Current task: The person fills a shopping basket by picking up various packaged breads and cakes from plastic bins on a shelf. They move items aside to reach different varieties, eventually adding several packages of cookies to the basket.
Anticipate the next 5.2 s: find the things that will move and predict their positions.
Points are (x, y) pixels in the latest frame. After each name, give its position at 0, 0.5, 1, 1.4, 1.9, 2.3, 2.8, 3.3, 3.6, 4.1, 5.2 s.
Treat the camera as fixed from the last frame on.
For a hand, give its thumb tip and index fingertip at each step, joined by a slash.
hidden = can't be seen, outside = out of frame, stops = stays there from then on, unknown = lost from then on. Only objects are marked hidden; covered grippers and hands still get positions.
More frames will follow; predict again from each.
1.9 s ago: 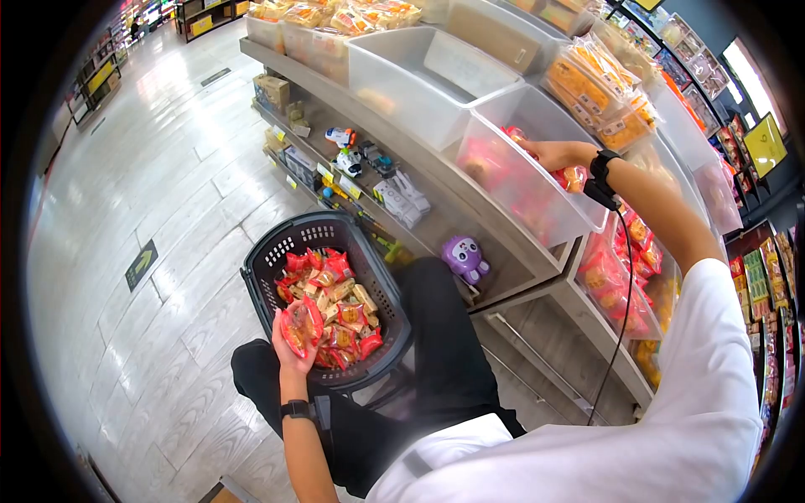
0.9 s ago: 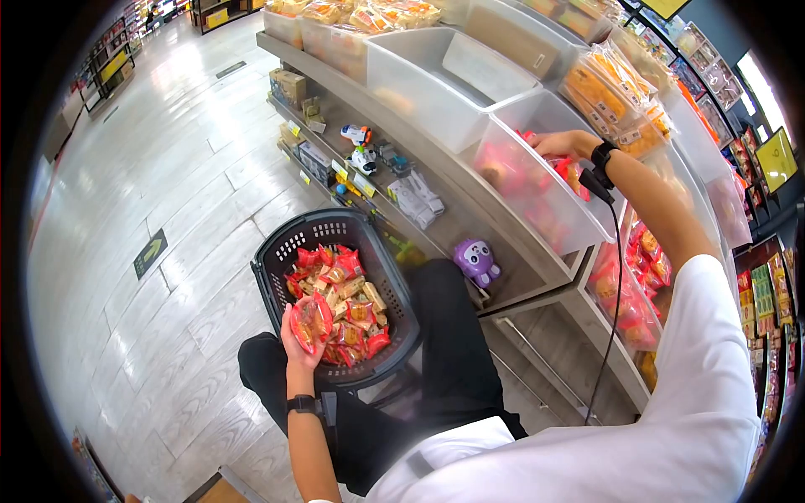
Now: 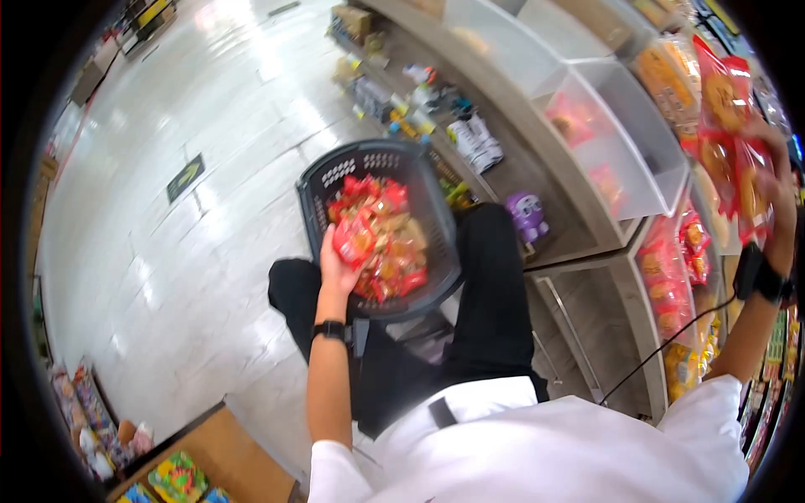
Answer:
bunch of red-wrapped round cakes: (732, 145) (471, 240) (413, 273) (414, 274) (415, 269) (420, 268) (425, 281) (412, 270) (400, 245) hidden hidden
left hand: (331, 222)/(352, 216) (329, 227)/(341, 222) (362, 235)/(384, 237) (357, 236)/(364, 233) (387, 250)/(388, 243) (356, 230)/(357, 221) (366, 234)/(353, 224) (400, 273)/(400, 262) (391, 249)/(392, 244) (370, 235)/(374, 226) (373, 229)/(375, 224)
right hand: (759, 176)/(746, 127) (493, 253)/(469, 228) (412, 261)/(397, 255) (417, 249)/(403, 244) (413, 242)/(405, 241) (421, 231)/(412, 235) (425, 228)/(417, 244) (428, 231)/(420, 238) (413, 244)/(409, 247) (463, 238)/(457, 238) (590, 114)/(589, 110)

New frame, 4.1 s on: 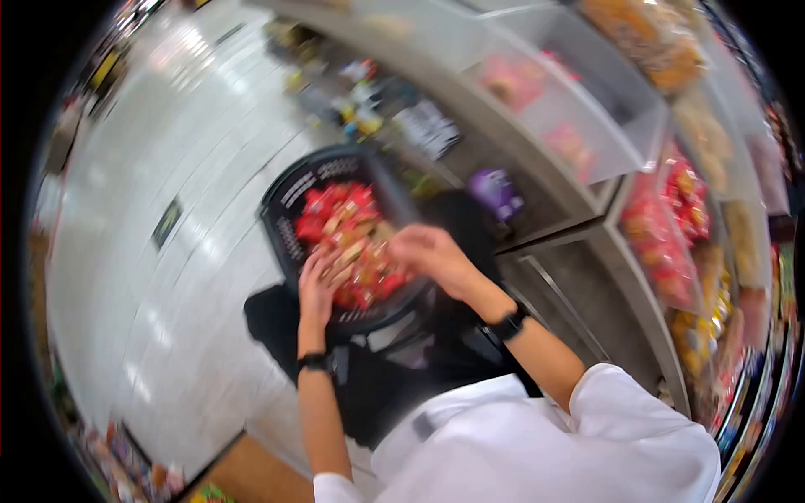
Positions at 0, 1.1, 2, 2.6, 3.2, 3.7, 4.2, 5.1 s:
bunch of red-wrapped round cakes: hidden (547, 70) (492, 115) hidden hidden hidden hidden hidden
small bunch of red cookie packets: hidden hidden hidden hidden (720, 198) (697, 209) (685, 191) (682, 171)
left hand: (322, 255)/(328, 244) (326, 248)/(329, 241) (307, 252)/(314, 245) (305, 254)/(318, 244) (423, 238)/(422, 226) (699, 278)/(711, 268) (653, 250)/(688, 222) (663, 249)/(685, 234)
right hand: (400, 248)/(397, 248) (537, 70)/(538, 65) (498, 114)/(504, 71) (352, 207)/(368, 184) (718, 207)/(720, 194) (703, 228)/(710, 223) (687, 205)/(693, 174) (691, 190)/(691, 152)

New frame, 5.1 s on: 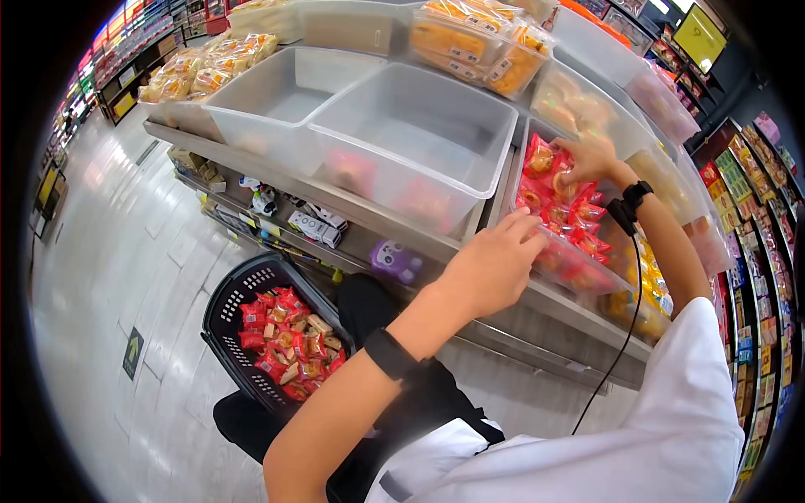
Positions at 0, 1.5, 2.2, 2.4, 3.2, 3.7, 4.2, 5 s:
small bunch of red cookie packets: (550, 165) (253, 363) hidden hidden hidden hidden hidden hidden
bunch of red cookie packets: hidden hidden (540, 170) (535, 170) (536, 178) (587, 129) (407, 343) (356, 344)
left hand: (522, 261)/(542, 236) (245, 355)/(231, 347) (426, 282)/(433, 266) (490, 283)/(509, 263) (523, 266)/(559, 231) (553, 267)/(530, 189) (392, 354)/(377, 286) (330, 361)/(336, 306)
right hand: (564, 179)/(555, 141) (395, 312)/(397, 298) (546, 190)/(528, 156) (542, 205)/(527, 163) (533, 200)/(522, 166) (583, 159)/(576, 106) (453, 391)/(399, 297) (564, 225)/(544, 188)

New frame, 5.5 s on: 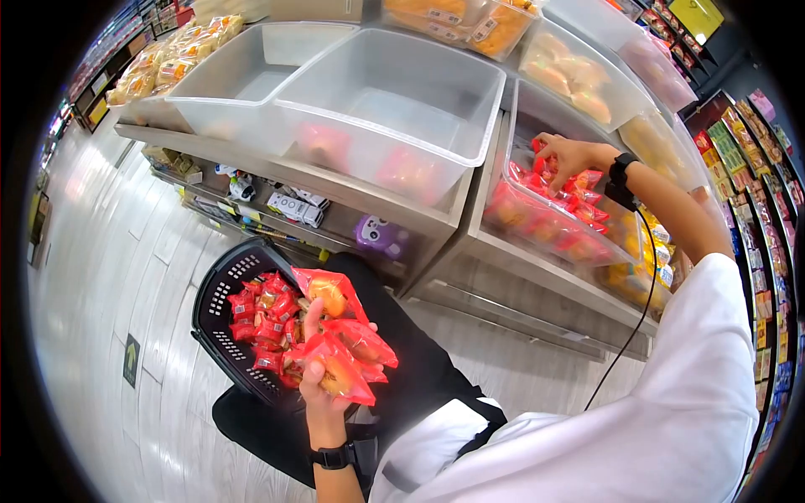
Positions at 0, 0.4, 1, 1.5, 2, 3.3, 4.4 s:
bunch of red cookie packets: (341, 340) (340, 336) (339, 333) (262, 365) (254, 373) (259, 378) (260, 371)
bunch of red cookie packets: (548, 163) (541, 169) (546, 161) (583, 185) (560, 140) (292, 335) (293, 333)
left hand: (315, 360)/(319, 295) (318, 358)/(321, 295) (324, 349)/(325, 291) (244, 365)/(244, 343) (237, 377)/(245, 361) (246, 378)/(249, 364) (247, 371)/(251, 360)
right hand: (556, 194)/(539, 168) (559, 197)/(535, 172) (554, 186)/(539, 158) (543, 187)/(524, 170) (561, 150)/(554, 128) (276, 307)/(273, 316) (278, 305)/(273, 317)

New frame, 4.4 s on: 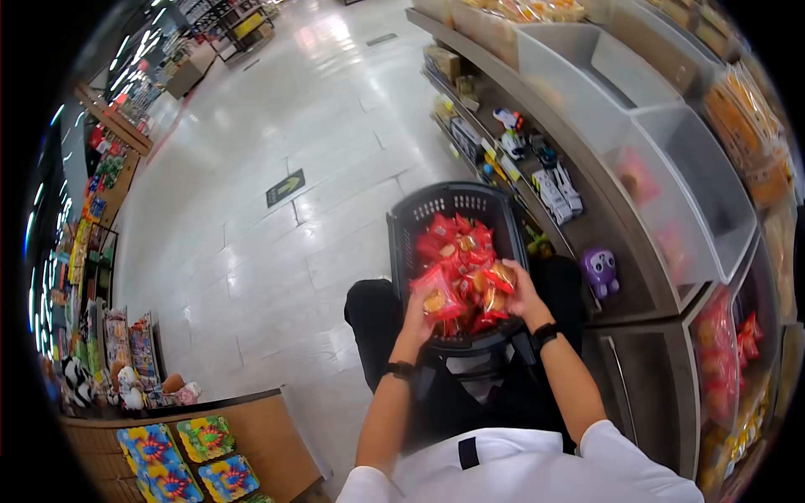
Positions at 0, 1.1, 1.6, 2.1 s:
bunch of red cookie packets: (496, 288) (495, 289) (495, 292) (487, 304)
left hand: (430, 283)/(438, 277) (428, 280)/(435, 272) (426, 281)/(432, 279) (444, 293)/(440, 272)
right hand: (505, 258)/(489, 263) (504, 257)/(488, 263) (501, 260)/(488, 263) (492, 285)/(488, 282)

